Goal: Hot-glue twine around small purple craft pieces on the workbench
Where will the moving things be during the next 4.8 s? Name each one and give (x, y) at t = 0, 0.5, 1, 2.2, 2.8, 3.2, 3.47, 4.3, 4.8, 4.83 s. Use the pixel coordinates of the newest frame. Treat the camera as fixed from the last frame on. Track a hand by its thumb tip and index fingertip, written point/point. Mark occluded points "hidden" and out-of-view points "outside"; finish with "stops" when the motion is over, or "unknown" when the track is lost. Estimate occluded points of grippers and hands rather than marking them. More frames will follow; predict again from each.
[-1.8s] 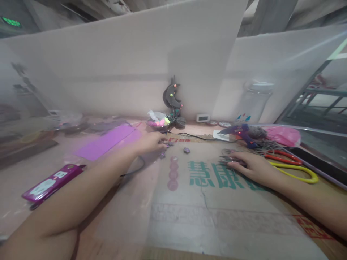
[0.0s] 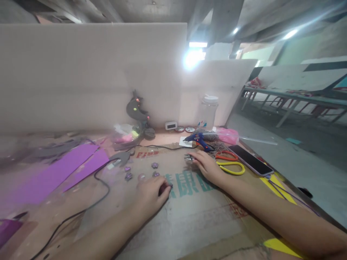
twine-wrapped purple craft piece: (170, 186) (172, 187) (169, 181) (178, 169) stops
left hand: (168, 188)/(168, 190) (169, 189)/(168, 191) (167, 182)/(166, 185) (182, 173)/(183, 170) (169, 161)/(170, 167) (169, 161)/(170, 167) (172, 163)/(174, 169) (181, 174)/(182, 163) (175, 166)/(176, 169) (174, 165)/(175, 167)
right hand: (194, 161)/(187, 154) (194, 159)/(190, 151) (179, 152)/(175, 147) (182, 169)/(181, 171) (183, 168)/(181, 164) (185, 164)/(183, 166) (185, 166)/(181, 156) (183, 170)/(181, 174) (189, 159)/(188, 164) (190, 158)/(189, 163)

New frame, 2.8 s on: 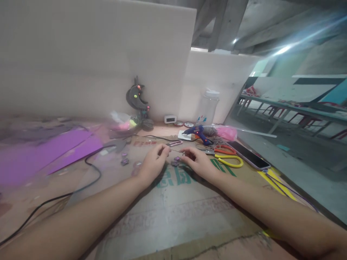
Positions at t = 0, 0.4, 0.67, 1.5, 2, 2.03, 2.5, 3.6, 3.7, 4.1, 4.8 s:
left hand: (168, 147)/(168, 155) (169, 147)/(169, 155) (172, 150)/(172, 157) (180, 161)/(182, 151) (174, 153)/(175, 157) (173, 152)/(174, 156) (170, 150)/(174, 148) (174, 153)/(174, 157) (170, 149)/(170, 154) (164, 146)/(165, 155) (178, 159)/(182, 160)
right hand: (181, 157)/(180, 154) (184, 153)/(182, 155) (185, 154)/(181, 145) (182, 158)/(180, 163) (189, 148)/(187, 153) (190, 146)/(188, 152) (188, 150)/(186, 155) (184, 154)/(184, 159) (185, 153)/(184, 158) (189, 145)/(188, 152) (181, 158)/(176, 154)

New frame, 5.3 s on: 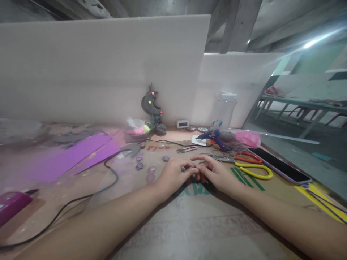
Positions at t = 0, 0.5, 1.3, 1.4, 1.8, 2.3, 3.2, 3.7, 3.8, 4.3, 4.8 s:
left hand: (199, 169)/(200, 176) (197, 168)/(198, 176) (193, 168)/(195, 173) (192, 166)/(194, 172) (186, 162)/(188, 170) (191, 160)/(187, 170) (196, 167)/(197, 175) (192, 162)/(187, 175) (194, 165)/(192, 176) (198, 171)/(194, 175) (194, 172)/(195, 181)
right hand: (196, 165)/(191, 161) (196, 165)/(190, 163) (196, 163)/(191, 163) (198, 160)/(191, 163) (198, 161)/(194, 161) (207, 150)/(210, 157) (199, 162)/(198, 167) (209, 148)/(209, 153) (208, 149)/(208, 154) (205, 151)/(206, 156) (204, 153)/(204, 157)

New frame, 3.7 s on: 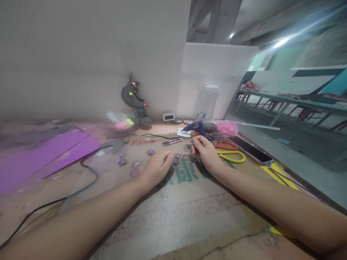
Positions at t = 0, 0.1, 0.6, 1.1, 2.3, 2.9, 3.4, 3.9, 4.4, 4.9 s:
small purple craft piece: (151, 152) (151, 152) (151, 152) (151, 152) (151, 152) (151, 152) (158, 152) (165, 152) (171, 151) (172, 149)
left hand: (175, 153)/(171, 165) (177, 155)/(176, 166) (182, 161)/(178, 165) (178, 162)/(179, 170) (183, 179)/(190, 185) (190, 166)/(174, 184) (174, 163)/(178, 164) (179, 156)/(179, 158) (171, 149)/(174, 150) (170, 148)/(173, 148)
right hand: (192, 139)/(192, 143) (191, 140)/(191, 144) (188, 142)/(189, 146) (187, 143)/(187, 148) (185, 146)/(185, 149) (184, 146)/(185, 150) (186, 145)/(185, 149) (184, 151)/(183, 155) (190, 153)/(182, 150) (205, 134)/(206, 127)

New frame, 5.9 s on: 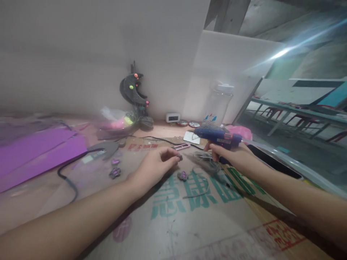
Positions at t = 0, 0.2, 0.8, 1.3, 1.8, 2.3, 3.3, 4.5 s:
blue hot glue gun: (217, 136) (218, 151) (218, 160) stops
right hand: (209, 144)/(207, 151) (209, 156)/(205, 161) (210, 165)/(208, 171) (209, 164)/(215, 175) (209, 163)/(216, 174) (208, 164)/(210, 168) (209, 165)/(213, 171) (210, 163)/(212, 168)

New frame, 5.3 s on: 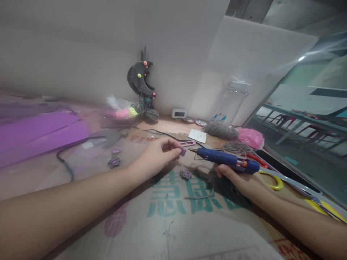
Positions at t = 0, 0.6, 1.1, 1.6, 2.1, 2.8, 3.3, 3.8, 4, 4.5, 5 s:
blue hot glue gun: (227, 160) (228, 160) (228, 162) (227, 162) (226, 154) (222, 136) (220, 129) stops
small purple craft piece: (183, 152) (183, 151) (183, 152) (183, 152) (180, 148) (183, 153) (183, 154) (182, 154) (183, 154) (187, 160) (189, 167)
short piece of gray twine: (200, 198) (200, 198) (200, 198) (200, 198) (200, 198) (200, 198) (200, 198) (195, 199) (194, 195) (199, 161) (195, 165)
left hand: (184, 151)/(180, 150) (183, 151)/(180, 150) (184, 151)/(180, 150) (183, 152)/(180, 151) (181, 148)/(178, 147) (183, 152)/(179, 150) (183, 153)/(180, 151) (184, 153)/(182, 151) (185, 154)/(185, 152) (188, 158)/(187, 160) (189, 164)/(189, 165)
right hand: (218, 163)/(222, 177) (218, 164)/(222, 176) (216, 165)/(218, 169) (214, 166)/(215, 170) (216, 158)/(218, 170) unknown

